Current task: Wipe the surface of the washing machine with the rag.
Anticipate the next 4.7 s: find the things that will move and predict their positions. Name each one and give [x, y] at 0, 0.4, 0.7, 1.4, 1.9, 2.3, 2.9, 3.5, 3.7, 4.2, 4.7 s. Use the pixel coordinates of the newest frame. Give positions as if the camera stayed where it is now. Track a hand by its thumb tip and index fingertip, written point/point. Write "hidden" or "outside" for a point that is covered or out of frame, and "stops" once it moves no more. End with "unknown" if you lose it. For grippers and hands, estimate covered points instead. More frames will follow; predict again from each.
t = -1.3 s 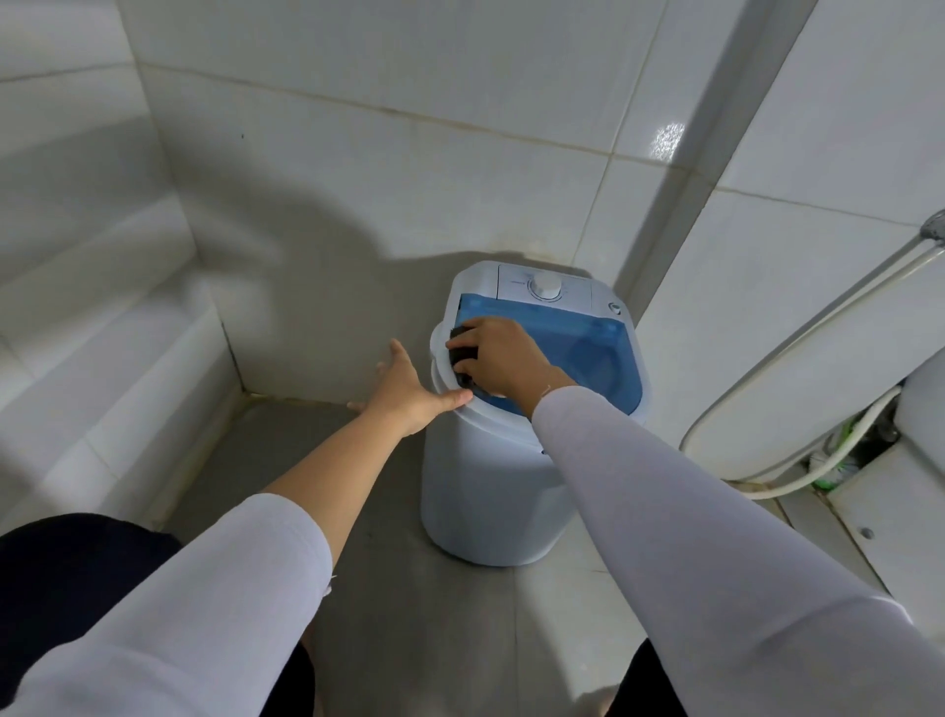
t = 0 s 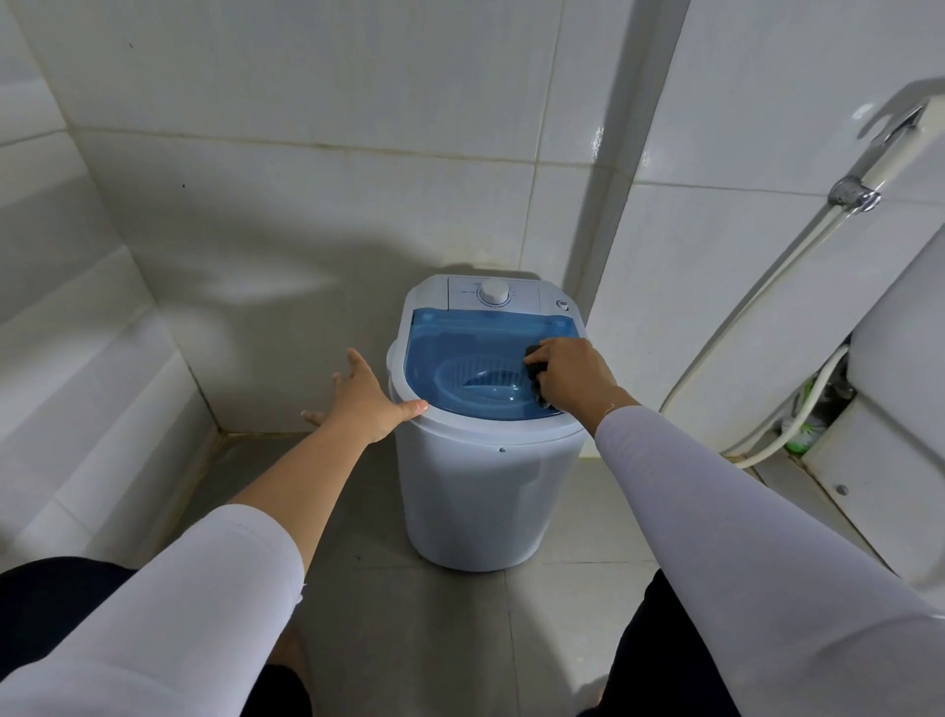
dark gray rag with red trim: [536, 375] [577, 387] [590, 394] [410, 397] [425, 407] [470, 410] [520, 407] [577, 371] [541, 349] [500, 366] [481, 368]
left hand: [425, 402]/[346, 345] [425, 403]/[346, 347] [421, 397]/[344, 341] [409, 355]/[339, 315] [411, 353]/[337, 313] [410, 354]/[338, 312] [411, 354]/[338, 313] [407, 353]/[337, 315] [413, 357]/[343, 323] [419, 383]/[350, 336] [426, 378]/[355, 329]
right hand: [540, 375]/[529, 365] [585, 381]/[569, 372] [599, 383]/[583, 379] [407, 390]/[403, 369] [423, 407]/[423, 387] [470, 413]/[464, 392] [520, 409]/[515, 387] [579, 377]/[576, 351] [557, 365]/[541, 334] [487, 389]/[477, 349] [486, 365]/[465, 345]

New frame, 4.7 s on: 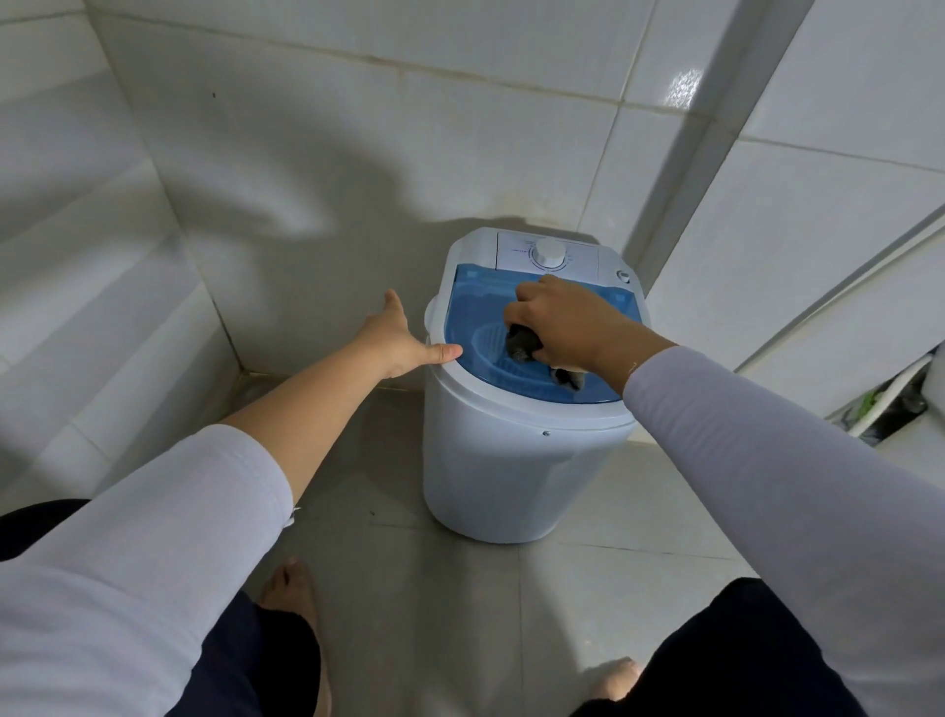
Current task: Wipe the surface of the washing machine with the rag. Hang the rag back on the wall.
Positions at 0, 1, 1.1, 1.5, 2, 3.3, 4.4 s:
dark gray rag with red trim: [524, 344] [562, 373] [570, 385] [540, 340] [577, 344] [479, 224] outside
left hand: [462, 349]/[387, 287] [456, 359]/[380, 292] [456, 359]/[379, 292] [460, 359]/[384, 290] [543, 342]/[525, 331] [438, 145]/[422, 165] outside
right hand: [531, 342]/[508, 317] [555, 345]/[547, 335] [545, 339]/[536, 333] [532, 343]/[529, 310] [574, 310]/[591, 292] [529, 161]/[498, 148] outside

